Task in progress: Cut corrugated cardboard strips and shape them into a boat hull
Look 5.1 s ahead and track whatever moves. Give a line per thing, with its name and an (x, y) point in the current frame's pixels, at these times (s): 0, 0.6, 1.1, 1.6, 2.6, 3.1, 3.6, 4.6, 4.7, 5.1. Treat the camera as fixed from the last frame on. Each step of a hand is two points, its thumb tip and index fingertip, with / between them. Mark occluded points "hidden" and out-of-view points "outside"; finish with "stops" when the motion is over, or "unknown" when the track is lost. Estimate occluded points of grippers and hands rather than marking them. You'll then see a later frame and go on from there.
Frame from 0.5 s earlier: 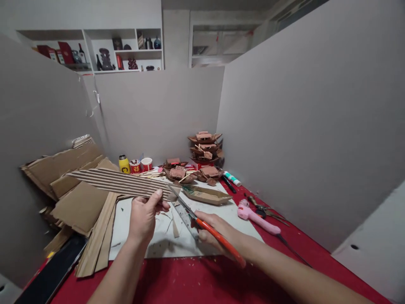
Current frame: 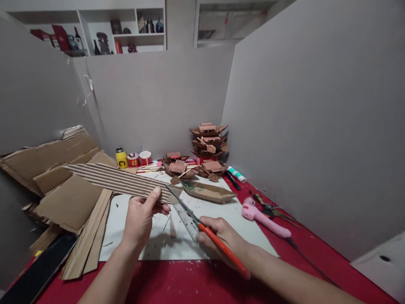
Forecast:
scissors with orange and green handles: (199, 224) (201, 229) (206, 206) (225, 190) (197, 223) (198, 227) (200, 223) (197, 225) stops
tapered corrugated cardboard strip: (125, 182) (130, 182) (124, 197) (178, 240) (188, 245) (186, 252) (187, 255) (186, 252) (186, 253) (183, 254)
left hand: (160, 189)/(161, 198) (169, 194)/(168, 205) (171, 195)/(178, 198) unknown
right hand: (193, 239)/(206, 240) (195, 239)/(207, 243) (202, 216)/(203, 227) (219, 210)/(223, 218) (201, 243)/(194, 235) (194, 240)/(201, 244) (196, 234)/(205, 239) (192, 238)/(204, 236) stops

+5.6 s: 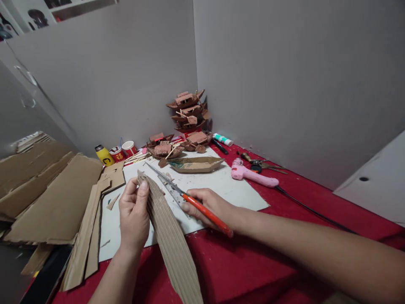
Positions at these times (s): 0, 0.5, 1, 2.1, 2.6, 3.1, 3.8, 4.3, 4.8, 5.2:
scissors with orange and green handles: (185, 197) (185, 209) (184, 195) (174, 224) stops
tapered corrugated cardboard strip: (170, 239) (172, 236) (169, 237) (176, 184) (174, 184) (172, 182) (177, 188) (182, 174) (233, 139) (206, 149)
open cardboard boat hull: (195, 165) (195, 165) (195, 165) (195, 165) (195, 165) (195, 165) (195, 165) (195, 165) (195, 164) (171, 171)
left hand: (147, 183)/(150, 182) (140, 182)/(144, 181) (131, 183)/(134, 182) (167, 198)/(168, 203) (160, 189)/(169, 204) (157, 187)/(163, 188) (167, 192)/(165, 181) (174, 184)/(166, 169) (175, 168)/(179, 169) (152, 182)/(159, 182)
right hand: (178, 210)/(193, 211) (179, 226)/(192, 219) (177, 210)/(193, 211) unknown

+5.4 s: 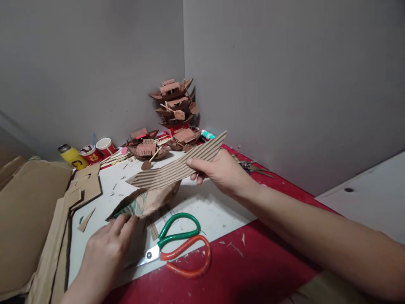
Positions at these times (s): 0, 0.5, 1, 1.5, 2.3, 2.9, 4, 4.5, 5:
tapered corrugated cardboard strip: (177, 170) (198, 160) (186, 173) (172, 186) (175, 186) (175, 188) (172, 193) (176, 200) (177, 198)
open cardboard boat hull: (147, 203) (191, 184) (160, 201) (173, 199) (176, 197) (177, 199) (174, 204) (175, 209) (174, 209)
left hand: (124, 232)/(136, 219) (166, 197)/(174, 197) (141, 223)/(148, 217) (136, 211)/(140, 198) (151, 211)/(156, 201) (152, 210)/(159, 202) (149, 191)/(147, 186) (148, 186)/(144, 181) (153, 191)/(155, 189)
right hand: (187, 161)/(189, 165) (202, 153)/(208, 162) (195, 165)/(195, 170) (182, 175)/(182, 176) (198, 162)/(196, 162) (194, 170)/(190, 161) (196, 189)/(201, 186) (160, 189)/(160, 188) (158, 188)/(161, 185)

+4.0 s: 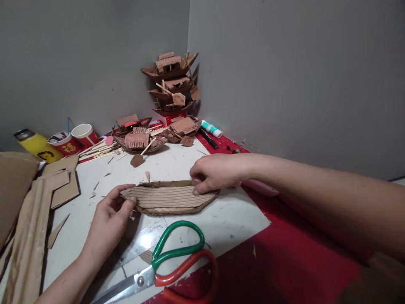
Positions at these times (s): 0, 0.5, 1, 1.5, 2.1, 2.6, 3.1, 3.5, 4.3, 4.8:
scissors with orange and green handles: (156, 274) (156, 274) (156, 274) (156, 274) (156, 274) (156, 274) (156, 274) (156, 274) (175, 271) outside
tapered corrugated cardboard strip: (168, 197) (174, 206) (174, 204) (174, 204) (178, 209) (180, 210) (182, 196) outside outside hidden
open cardboard boat hull: (171, 210) (172, 219) (172, 218) (171, 218) (175, 220) (176, 221) (185, 201) stops
left hand: (139, 195)/(136, 187) (137, 190)/(132, 181) (144, 195)/(146, 192) (144, 195)/(144, 194) (143, 197)/(144, 203) (142, 199)/(143, 205) (135, 194)/(124, 176) (94, 223)/(104, 217) outside outside
right hand: (197, 191)/(202, 187) (153, 192)/(152, 190) (150, 190)/(154, 186) (147, 184)/(133, 174) (139, 192)/(129, 192) (137, 193)/(125, 193) (137, 177)/(142, 174) unknown

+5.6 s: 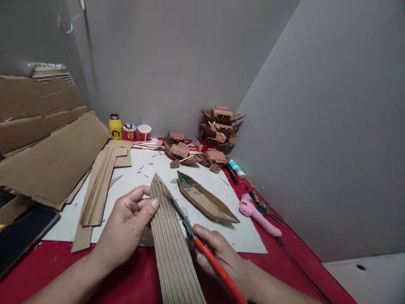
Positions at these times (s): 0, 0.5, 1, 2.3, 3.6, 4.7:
scissors with orange and green handles: (195, 240) (192, 244) (192, 242) (211, 205) (200, 249) (200, 254)
tapered corrugated cardboard strip: (172, 249) (167, 252) (173, 253) (174, 280) (98, 175) (110, 177)
left hand: (161, 201)/(162, 195) (158, 195)/(162, 197) (164, 201)/(169, 199) (192, 228)/(186, 244) (148, 198)/(136, 219) (156, 198)/(148, 225)
right hand: (192, 255)/(201, 255) (188, 257)/(199, 262) (187, 253)/(197, 260) (196, 231)/(198, 220) (206, 283)/(195, 262) (196, 270)/(203, 272)

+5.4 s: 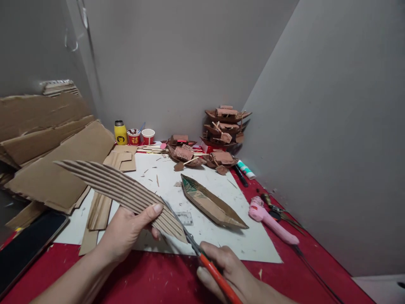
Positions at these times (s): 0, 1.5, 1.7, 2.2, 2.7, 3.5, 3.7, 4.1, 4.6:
scissors with orange and green handles: (202, 257) (214, 235) (206, 243) (203, 243) (203, 247) (208, 234) (216, 217) (245, 204) (219, 224)
tapered corrugated cardboard strip: (127, 192) (172, 248) (171, 252) (172, 254) (170, 258) (163, 263) (159, 277) (159, 218) (138, 191)
left hand: (163, 207)/(162, 225) (169, 208)/(166, 202) (169, 207)/(167, 202) (172, 211)/(172, 199) (168, 204)/(170, 202) (174, 210)/(175, 216) (186, 229)/(180, 240) (178, 216)/(185, 219) (170, 207)/(165, 231)
right hand: (195, 269)/(203, 275) (214, 265)/(209, 246) (205, 271)/(203, 254) (198, 270)/(200, 256) (196, 263)/(205, 265) (204, 244)/(207, 253) (211, 230)/(206, 238) (220, 211)/(221, 213) (211, 237)/(215, 240)

